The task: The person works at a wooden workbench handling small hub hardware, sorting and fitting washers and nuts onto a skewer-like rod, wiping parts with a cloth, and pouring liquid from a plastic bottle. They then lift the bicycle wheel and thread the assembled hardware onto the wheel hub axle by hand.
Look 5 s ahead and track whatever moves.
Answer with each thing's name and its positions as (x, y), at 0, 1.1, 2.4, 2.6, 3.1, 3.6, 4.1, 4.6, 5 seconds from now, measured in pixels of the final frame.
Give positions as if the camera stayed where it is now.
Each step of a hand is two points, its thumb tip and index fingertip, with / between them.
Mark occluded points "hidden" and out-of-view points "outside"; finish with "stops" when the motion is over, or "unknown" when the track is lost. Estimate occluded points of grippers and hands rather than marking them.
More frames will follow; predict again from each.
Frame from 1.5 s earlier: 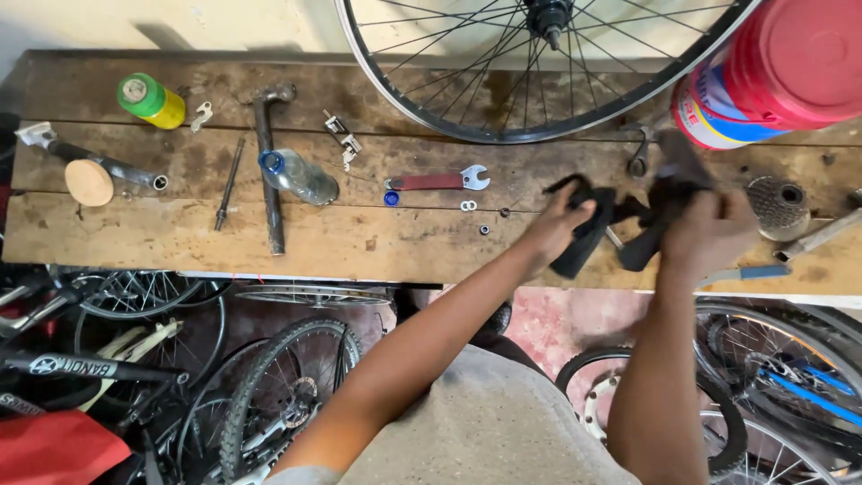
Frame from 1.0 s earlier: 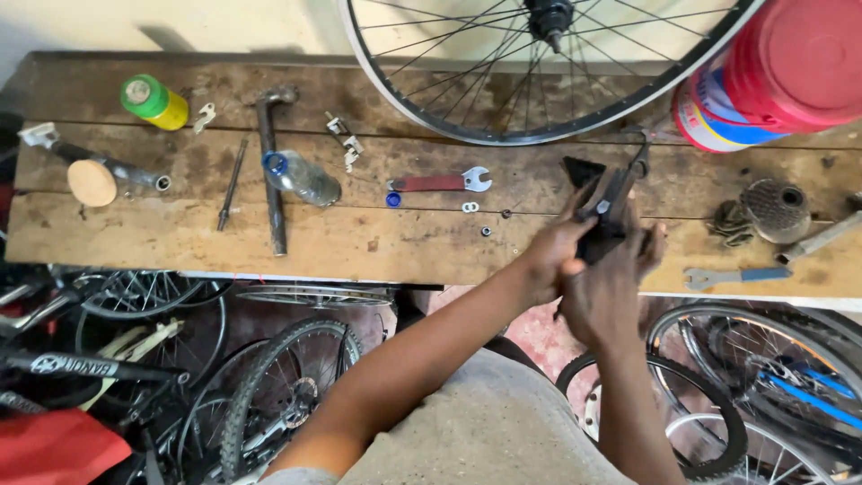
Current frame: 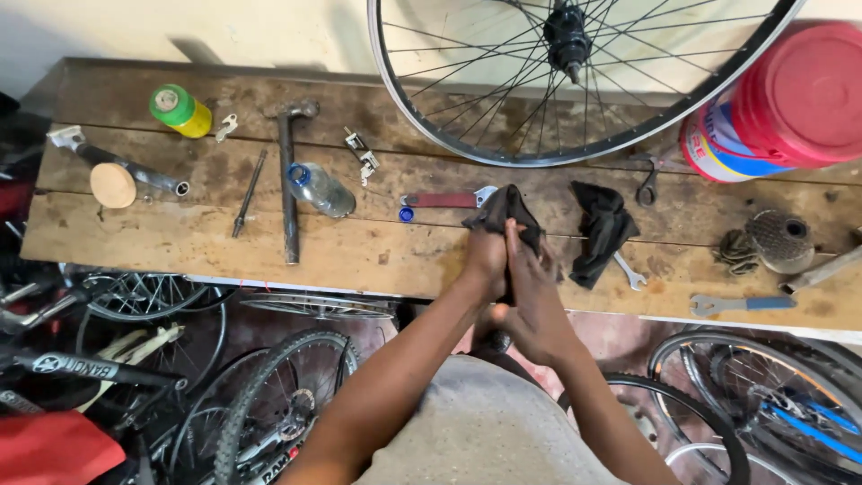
dark wiping cloth: (509, 218) (514, 219) (445, 258) (384, 253) (255, 240) (230, 211) stops
clear plastic bottle: (323, 190) (323, 190) (323, 190) (323, 190) (323, 190) (323, 185) (374, 202) (433, 218) (431, 225)
blue bottle cap: (405, 213) (405, 213) (405, 213) (405, 213) (399, 211) (406, 211) (427, 202) (460, 190) (448, 207)
left hand: (510, 218)/(525, 221) (492, 184)/(547, 214) (460, 205)/(486, 241) (419, 221)/(438, 250) (364, 235)/(322, 223) (341, 185)/(298, 171) (400, 201)/(356, 173) (431, 241)/(424, 194) (425, 244)/(423, 205)
right hand: (488, 318)/(511, 225) (483, 277)/(491, 224) (506, 258)/(500, 244) (448, 269)/(458, 232) (397, 221)/(405, 200) (400, 220)/(405, 203) (445, 206)/(452, 205) (467, 194)/(459, 172) (459, 216)/(451, 198)

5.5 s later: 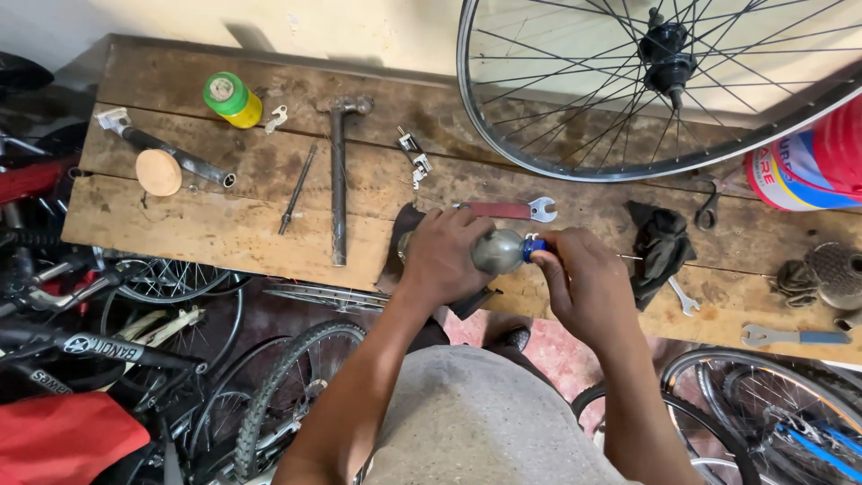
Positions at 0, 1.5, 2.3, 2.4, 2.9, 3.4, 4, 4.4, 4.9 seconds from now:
dark wiping cloth: (404, 251) (404, 251) (404, 251) (404, 251) (404, 251) (404, 251) (410, 252) (424, 261) (540, 263)
clear plastic bottle: (488, 251) (490, 257) (485, 246) (468, 243) (482, 240) (407, 169) (377, 159) stops
blue bottle cap: (535, 249) (533, 258) (529, 247) (530, 241) (465, 195) (402, 149) (365, 138) stops
left hand: (489, 270)/(490, 233) (495, 286)/(493, 243) (485, 267)/(498, 232) (476, 245)/(488, 228) (493, 248)/(496, 223) (443, 174)/(395, 160) (414, 169)/(348, 155) (416, 244)/(414, 233) (524, 239)/(551, 225)
right hand: (534, 254)/(540, 239) (525, 264)/(535, 244) (535, 227)/(549, 261) (547, 218)/(547, 254) (536, 202)/(547, 245) (486, 254)/(493, 255) (450, 250)/(459, 239) (452, 248)/(463, 247) (534, 235)/(537, 206)

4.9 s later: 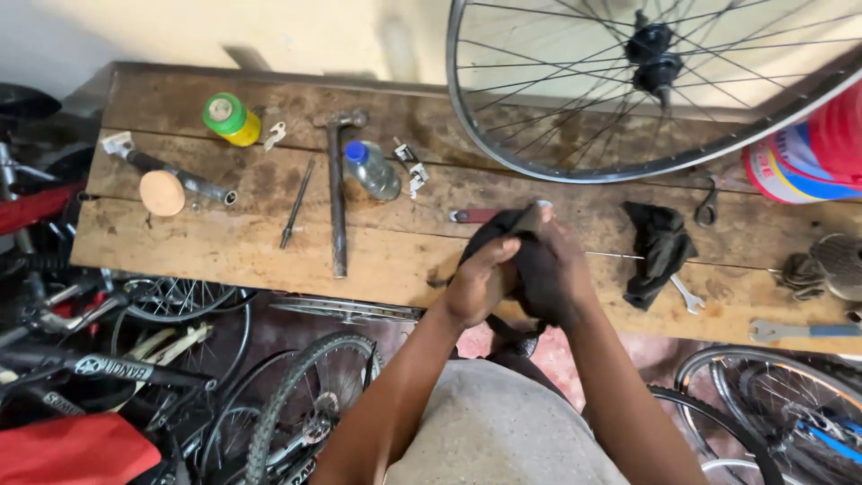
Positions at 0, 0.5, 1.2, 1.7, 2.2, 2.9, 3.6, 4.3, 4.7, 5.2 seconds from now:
dark wiping cloth: (523, 263) (630, 228) (665, 279) (487, 232) (486, 185) (521, 170) stops
silver washer: (536, 240) (536, 240) (536, 240) (536, 240) (536, 240) (549, 218) (662, 193) (672, 114) (669, 104) (667, 100)
left hand: (518, 242)/(545, 227) (548, 211)/(568, 199) (555, 252)/(552, 234) (434, 196)/(449, 193) (469, 241)/(446, 197) (502, 233)/(500, 222) (546, 232)/(552, 227) (556, 227)/(562, 220) (622, 152)/(624, 133) (654, 114)/(665, 79)
right hand: (529, 238)/(531, 208) (528, 282)/(536, 232) (570, 336)/(580, 245) (599, 232)/(540, 218) (546, 245)/(546, 238) (549, 229)/(555, 214) (675, 198)/(651, 185) (660, 118)/(687, 106) (667, 105)/(688, 95) (668, 103)/(690, 89)

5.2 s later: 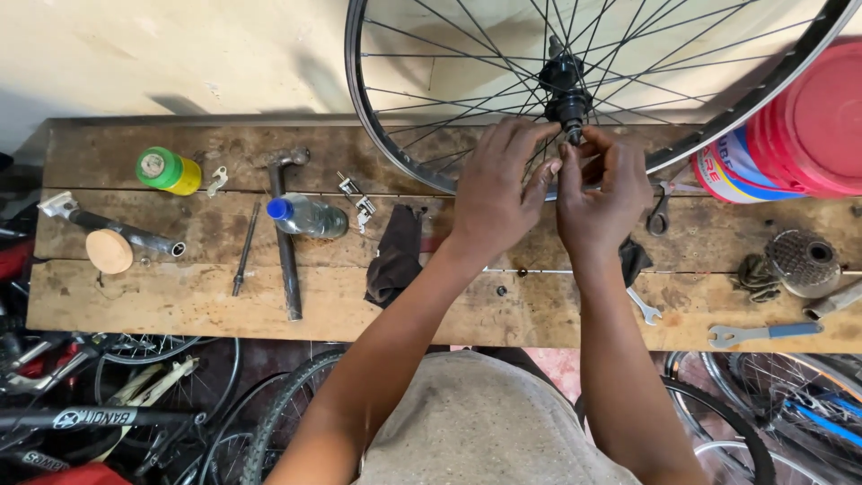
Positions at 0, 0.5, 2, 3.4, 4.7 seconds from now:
spoked bicycle wheel: (566, 89) (566, 89) (567, 88) (574, 120) (574, 126)
dark axle nut: (501, 290) (501, 290) (588, 156) (621, 188) (624, 197)
left hand: (553, 158)/(557, 123) (493, 275)/(494, 247) (534, 136)/(525, 102) (584, 188)/(587, 157) (594, 186)/(620, 157)
right hand: (573, 140)/(589, 127) (514, 281)/(514, 263) (586, 157)/(605, 148) (611, 188)/(631, 184) (623, 196)/(630, 200)

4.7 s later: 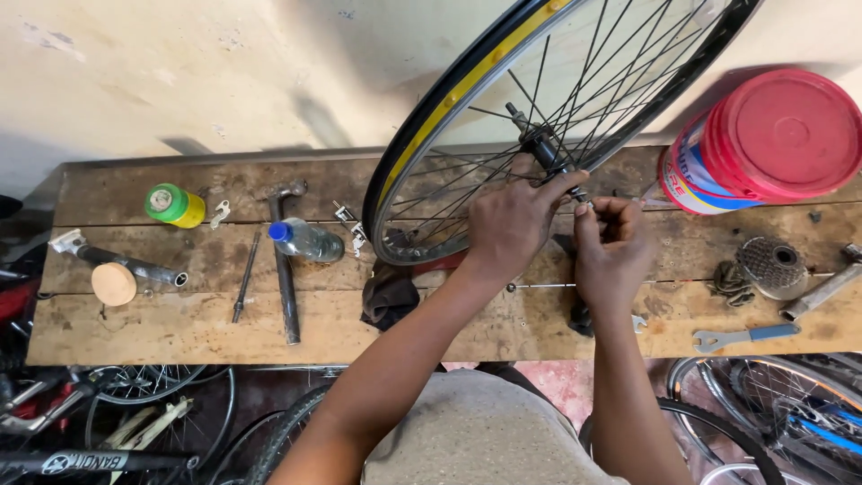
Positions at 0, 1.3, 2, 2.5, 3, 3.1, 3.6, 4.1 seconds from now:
left hand: (562, 197)/(583, 169) (551, 209)/(584, 181) (555, 219)/(580, 192) (549, 209)/(583, 180) (553, 204)/(579, 180) (556, 205)/(583, 179) (555, 196)/(578, 170) (559, 203)/(578, 178)
right hand: (588, 203)/(594, 206) (593, 206)/(573, 229) (580, 217)/(572, 236) (592, 207)/(566, 227) (580, 200)/(565, 217) (574, 206)/(577, 219) stops

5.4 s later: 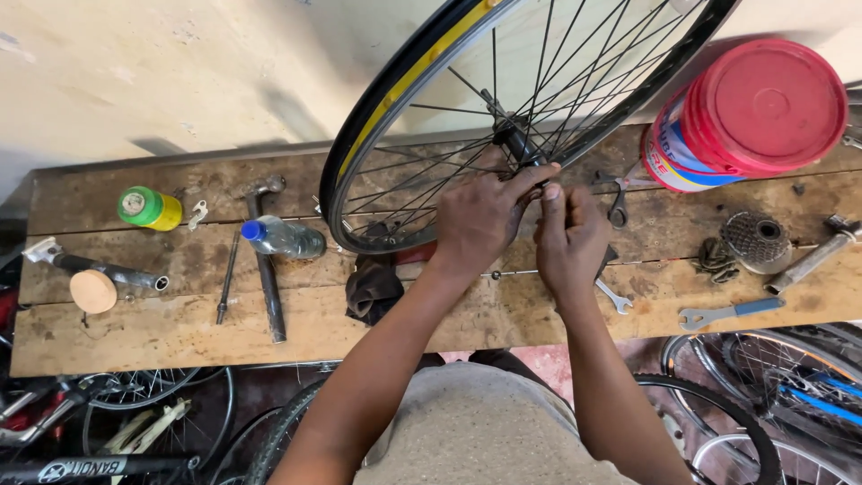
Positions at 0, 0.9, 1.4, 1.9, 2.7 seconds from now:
dark axle nut: (544, 187) (557, 200) (542, 193) (543, 200) (535, 210)
left hand: (530, 188)/(556, 159) (515, 201)/(557, 162) (518, 180)/(546, 157) (522, 194)/(548, 167) (514, 204)/(541, 179)
right hand: (562, 187)/(549, 210) (545, 189)/(564, 185) (578, 194)/(581, 197) (539, 209)/(557, 186) (535, 221)/(548, 204)

